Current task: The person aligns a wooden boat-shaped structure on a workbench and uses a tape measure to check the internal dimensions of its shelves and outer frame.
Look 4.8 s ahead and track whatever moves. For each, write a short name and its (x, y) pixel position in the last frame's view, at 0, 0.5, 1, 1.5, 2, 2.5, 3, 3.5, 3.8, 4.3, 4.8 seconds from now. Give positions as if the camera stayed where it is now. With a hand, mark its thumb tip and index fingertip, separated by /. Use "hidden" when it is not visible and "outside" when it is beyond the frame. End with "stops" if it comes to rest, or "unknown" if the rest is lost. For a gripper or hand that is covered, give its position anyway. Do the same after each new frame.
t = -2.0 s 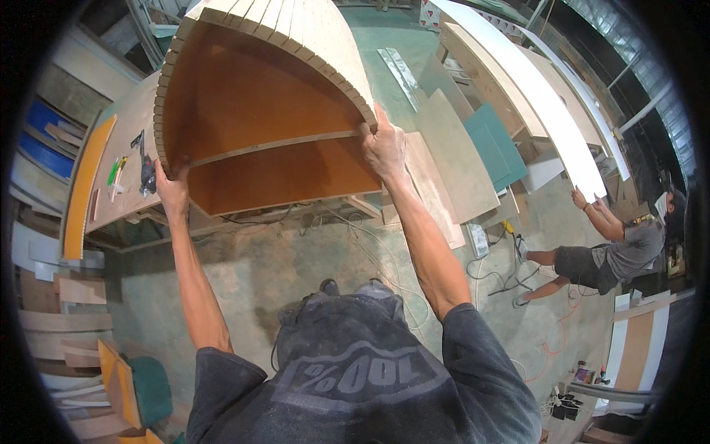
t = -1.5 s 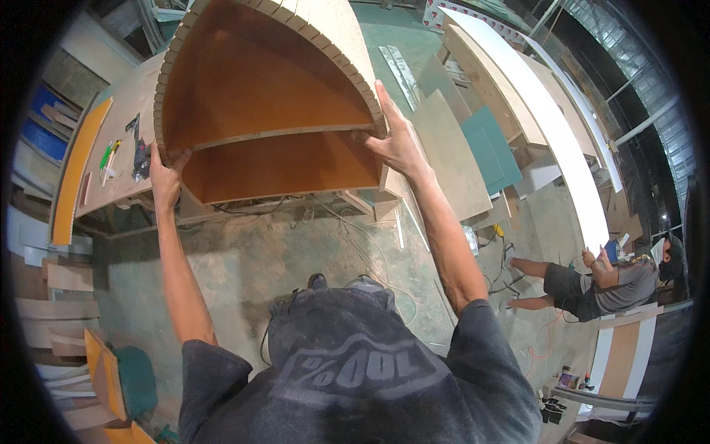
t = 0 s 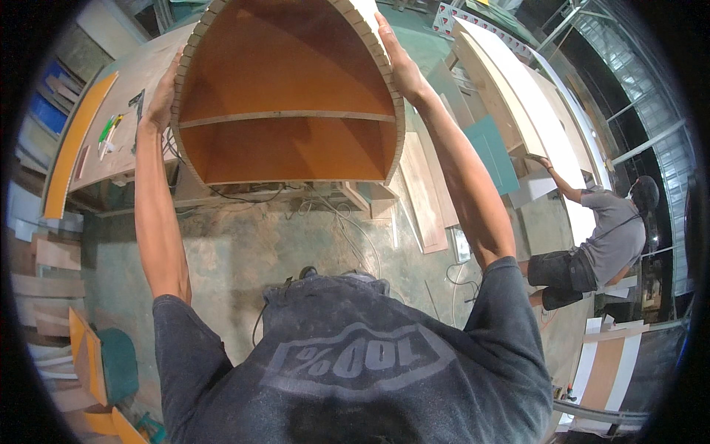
wooden boat-shaped shelf with orange interior: (288, 91) (289, 92) (290, 93) (294, 89) (286, 95) (286, 93) (288, 83) (295, 89) (279, 89) (275, 78) (281, 74)
left hand: (177, 52)/(193, 46) (178, 81)/(191, 78) (182, 90)/(195, 84) (180, 105)/(196, 103) (172, 125)/(187, 122) (169, 126)/(185, 121) (173, 119)/(186, 116) (189, 94)/(204, 96) (188, 76)/(209, 74) (194, 44)/(210, 38) (195, 27)/(217, 13)
right hand: (387, 28)/(380, 14) (410, 82)/(397, 79) (418, 80)/(391, 79) (419, 106)/(406, 106) (403, 116)/(381, 117) (400, 116)/(383, 115) (402, 115)/(394, 114) (422, 105)/(408, 100) (412, 71)/(396, 62) (402, 37)/(389, 23) (357, 48)/(377, 6)

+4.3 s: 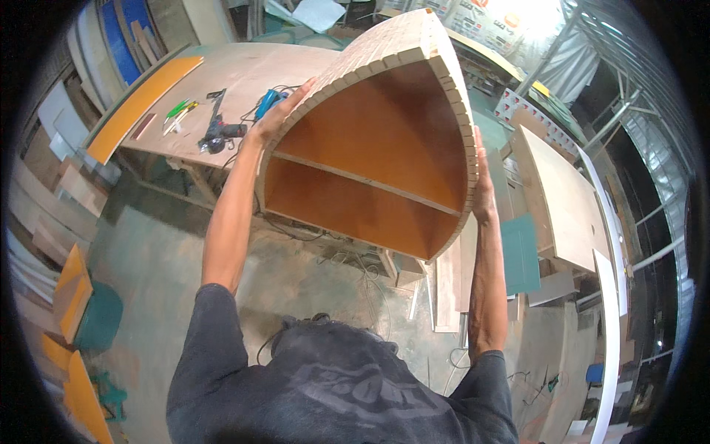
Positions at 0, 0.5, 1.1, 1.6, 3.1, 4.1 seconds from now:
wooden boat-shaped shelf with orange interior: (372, 147) (383, 150) (382, 158) (379, 161) (404, 85) (402, 69)
left hand: (307, 82)/(317, 79) (324, 73)/(337, 62) (365, 162)/(374, 157) (378, 166)/(386, 160) (365, 35)/(365, 47) (366, 117)/(355, 127)
right hand: (486, 147)/(475, 125) (451, 149)/(472, 110) (465, 165)/(469, 110) (456, 164)/(474, 114) (463, 172)/(470, 170) (468, 148)/(475, 147)

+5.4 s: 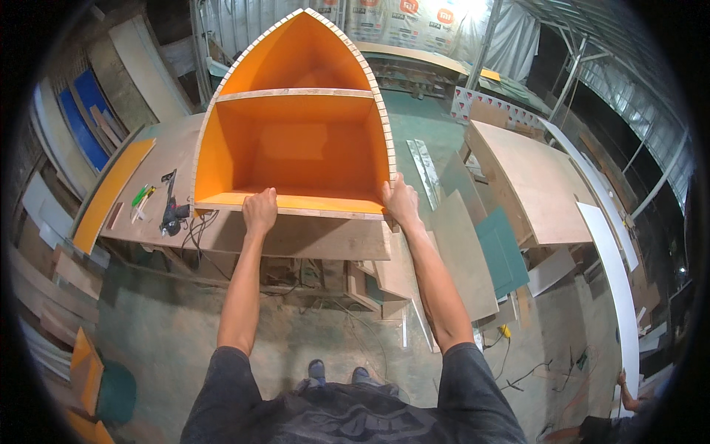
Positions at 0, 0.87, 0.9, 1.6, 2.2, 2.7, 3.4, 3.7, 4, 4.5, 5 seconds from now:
wooden boat-shaped shelf with orange interior: (296, 124) (295, 129) (295, 129) (296, 131) (294, 131) (292, 137) (289, 154) (285, 181) (290, 195) (284, 207) (281, 217)
left hand: (273, 189)/(270, 199) (273, 196)/(270, 205) (273, 196)/(270, 205) (273, 199)/(270, 208) (273, 200)/(269, 209) (274, 201)/(272, 210) (277, 191)/(285, 191) (289, 182)/(297, 174) (290, 211)/(298, 200) (290, 228)/(298, 218) (333, 239)/(340, 231)
right hand: (386, 184)/(395, 177) (386, 191)/(396, 182) (386, 191)/(396, 183) (386, 194)/(395, 188) (385, 194)/(396, 188) (388, 196)/(397, 190) (383, 233)/(393, 223) (383, 271)/(391, 244) (382, 283)/(388, 256) (376, 284)/(386, 263) (374, 262)/(382, 233)

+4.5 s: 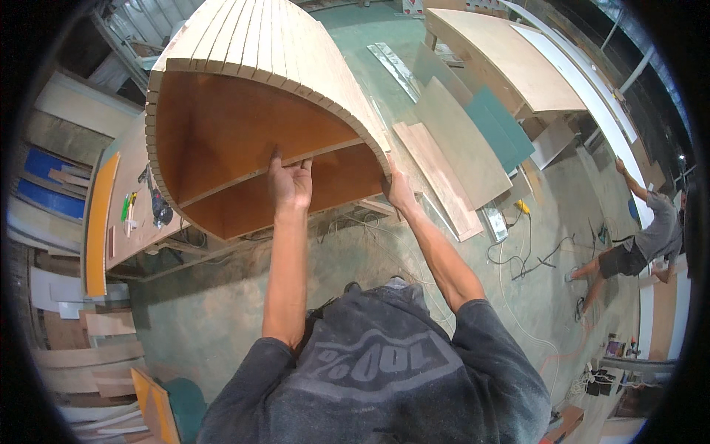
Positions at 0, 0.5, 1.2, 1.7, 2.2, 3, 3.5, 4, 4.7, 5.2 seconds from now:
wooden boat-shaped shelf with orange interior: (261, 133) (260, 139) (263, 157) (272, 165) stops
left hand: (274, 147)/(279, 136) (322, 139)/(327, 129) (339, 131)/(351, 123) (347, 128)/(357, 120) (345, 130)/(356, 123) (343, 129)/(350, 118) stops
right hand: (384, 180)/(387, 155) (375, 149)/(373, 117) (367, 133)/(362, 109) (363, 126)/(373, 112) (364, 128)/(373, 114) (371, 137)/(359, 109) (378, 138)/(362, 111) (365, 139)/(358, 120) (375, 135)/(360, 107) (375, 142)/(357, 108)

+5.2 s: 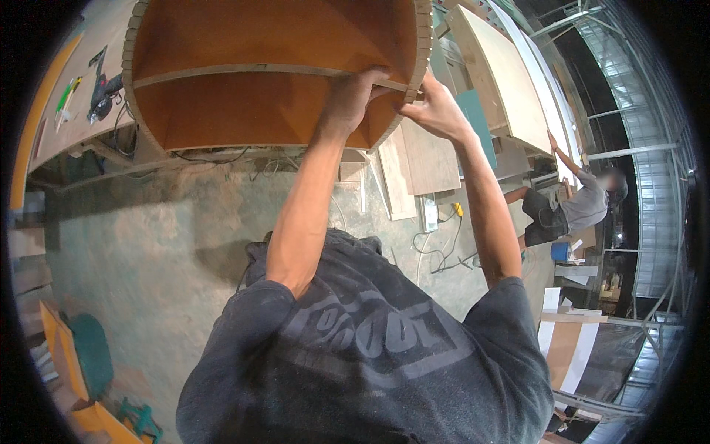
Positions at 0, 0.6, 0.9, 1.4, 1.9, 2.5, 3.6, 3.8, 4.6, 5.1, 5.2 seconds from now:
wooden boat-shaped shelf with orange interior: (275, 61) (277, 82) (282, 80) (278, 76) (281, 67) (284, 54) (275, 62) (271, 60) (272, 56) (277, 38) (282, 36)
left hand: (383, 68)/(392, 62) (394, 68)/(398, 56) (395, 67)/(394, 53) (391, 66)/(393, 50) (344, 49)/(340, 34) (341, 48)/(343, 33) (332, 70)/(338, 53) (338, 74)/(340, 54) (364, 77)/(367, 74) (319, 61)/(318, 53) (312, 54)/(311, 45)
right hand: (405, 94)/(404, 53) (406, 69)/(413, 63) (406, 70)/(416, 65) (413, 64)/(419, 57) (409, 45)/(414, 45) (413, 43)/(413, 39) (410, 63)/(406, 34) (406, 65)/(403, 32) (381, 195)/(375, 191) (368, 254)/(364, 257) (372, 246)/(369, 248)

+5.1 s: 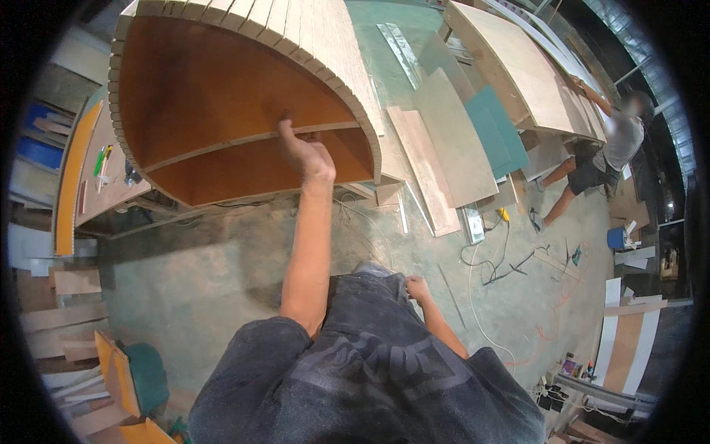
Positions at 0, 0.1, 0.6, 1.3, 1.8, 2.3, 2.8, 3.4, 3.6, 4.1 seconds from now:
wooden boat-shaped shelf with orange interior: (244, 105) (248, 103) (251, 77) outside outside outside stops
left hand: (284, 116)/(287, 105) (276, 112)/(278, 101) (277, 82)/(281, 68) (186, 2)/(190, 5) (154, 56)/(146, 62) (172, 24)/(164, 28) (161, 29)/(154, 34) (150, 37)/(144, 42) (159, 32)/(151, 38) (165, 30)/(156, 32)
right hand: (403, 277)/(400, 281) (405, 269)/(403, 271) (372, 149)/(388, 118) (372, 29)/(379, 11) outside outside outside (347, 22)/outside (351, 24)/outside (359, 23)/(361, 25)

